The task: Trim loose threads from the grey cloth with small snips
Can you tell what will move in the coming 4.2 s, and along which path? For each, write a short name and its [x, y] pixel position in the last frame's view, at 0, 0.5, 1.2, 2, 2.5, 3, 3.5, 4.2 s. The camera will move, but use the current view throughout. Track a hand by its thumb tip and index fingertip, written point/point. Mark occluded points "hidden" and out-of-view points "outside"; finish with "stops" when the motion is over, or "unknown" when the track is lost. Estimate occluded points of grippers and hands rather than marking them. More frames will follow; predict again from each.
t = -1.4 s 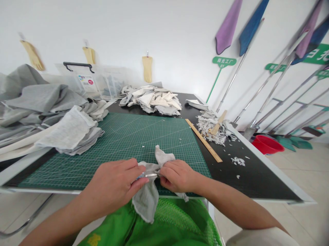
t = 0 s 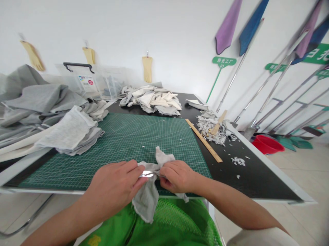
grey cloth piece: [153, 181] [153, 181] [153, 182] [158, 186] [159, 187] [159, 193] [157, 196] [155, 199]
small blue-handled snips: [145, 175] [147, 175] [147, 174] [150, 170] [153, 172] [149, 176] [142, 173] [138, 173]
left hand: [142, 177]/[143, 172] [144, 176]/[144, 171] [145, 177]/[146, 173] [158, 176]/[147, 172] [154, 175]/[155, 178] [151, 177]/[147, 183] [146, 173]/[142, 182] [146, 173]/[141, 181]
right hand: [163, 176]/[163, 176] [163, 176]/[163, 176] [162, 177]/[162, 177] [165, 173]/[166, 172] [167, 172]/[167, 173] [168, 172]/[169, 173] stops

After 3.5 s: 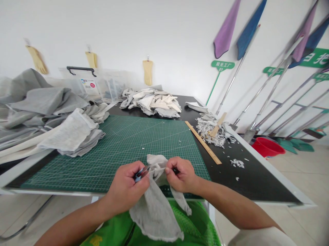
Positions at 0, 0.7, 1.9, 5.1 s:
left hand: [146, 174]/[142, 182] [145, 173]/[141, 181] [146, 184]/[147, 173] unknown
right hand: [168, 170]/[169, 171] [167, 171]/[168, 171] [161, 179]/[163, 180] [159, 179]/[164, 179]

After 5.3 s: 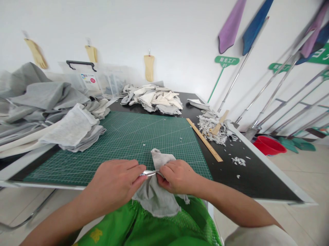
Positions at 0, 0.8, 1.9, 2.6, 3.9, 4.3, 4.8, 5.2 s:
grey cloth piece: [157, 187] [156, 187] [153, 195] [152, 183] [160, 181] [156, 174] [157, 178] [161, 180]
small blue-handled snips: [147, 174] [148, 169] [132, 165] [135, 159] [147, 169] [130, 158] [140, 164] [151, 166]
left hand: [144, 176]/[145, 169] [153, 169]/[146, 178] [142, 165]/[135, 175] [145, 159]/[140, 166] [152, 169]/[155, 171] [141, 155]/[142, 159] [147, 165]/[151, 154] [154, 168]/[156, 168]
right hand: [160, 175]/[165, 176] [164, 171]/[159, 169] [170, 168]/[171, 175] [170, 167]/[175, 168] [169, 157]/[167, 153] [169, 159]/[165, 157] [166, 161]/[162, 161] [165, 162]/[161, 161]

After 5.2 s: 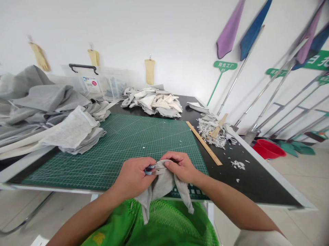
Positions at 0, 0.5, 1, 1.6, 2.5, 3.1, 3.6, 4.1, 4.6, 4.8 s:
grey cloth piece: [161, 183] [156, 189] [158, 188] [161, 184] [164, 179] [163, 178] [160, 177] [155, 178] [153, 180] [152, 180]
small blue-handled snips: [151, 169] [155, 168] [156, 167] [155, 174] hidden hidden [147, 169] [145, 163] [149, 165] [145, 166]
left hand: [153, 171]/[156, 171] [157, 168]/[150, 173] [159, 167]/[152, 173] [154, 171]/[160, 167] [154, 175]/[159, 171] [152, 175]/[156, 170] [150, 177]/[150, 166] [152, 166]/[149, 163] [158, 169]/[152, 174] [156, 168]/[150, 177]
right hand: [165, 165]/[160, 164] [157, 191]/[158, 171] [168, 165]/[160, 168] [168, 161]/[164, 169] [167, 164]/[162, 168] [165, 161]/[160, 164] [165, 165]/[160, 167] [166, 172]/[160, 168] [168, 173]/[161, 165] [168, 173]/[161, 166]

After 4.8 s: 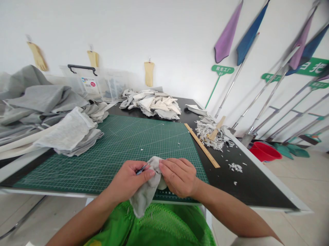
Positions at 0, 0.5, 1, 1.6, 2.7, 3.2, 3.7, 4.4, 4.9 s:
grey cloth piece: [149, 183] [149, 180] [153, 184] [155, 186] [152, 186] stops
small blue-handled snips: [142, 169] [140, 169] [141, 172] [142, 176] [143, 179] stops
left hand: [154, 171]/[148, 180] [149, 170]/[149, 175] [148, 172]/[150, 175] [150, 179]/[148, 164] [141, 182]/[144, 176] [143, 182]/[145, 176] unknown
right hand: [166, 176]/[158, 169] [166, 176]/[158, 173] [164, 180]/[161, 182] [165, 175]/[165, 179] [164, 179]/[164, 183] [164, 181]/[164, 185] [165, 181]/[165, 185] [165, 181]/[165, 185] [167, 176]/[167, 181]

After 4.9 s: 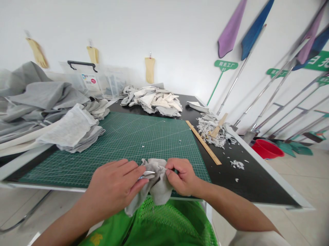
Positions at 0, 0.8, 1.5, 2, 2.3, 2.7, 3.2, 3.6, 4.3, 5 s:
small blue-handled snips: [146, 175] [151, 177] [141, 171] [137, 170] [138, 169] [144, 168] [149, 170] [149, 168] [150, 174] [149, 175]
left hand: [143, 179]/[145, 172] [155, 177]/[153, 183] [149, 172]/[146, 179] [146, 169]/[145, 173] [147, 167]/[144, 175] [152, 167]/[150, 175] [149, 171]/[149, 173] [152, 173]/[148, 161] [150, 179]/[150, 172] [151, 178]/[148, 176]
right hand: [168, 172]/[168, 177] [162, 181]/[164, 177] [169, 168]/[172, 175] [173, 163]/[174, 171] [167, 162]/[169, 165] [159, 177]/[165, 174] [171, 162]/[174, 170] [168, 165]/[173, 172] [167, 170]/[173, 177] [166, 173]/[172, 179]

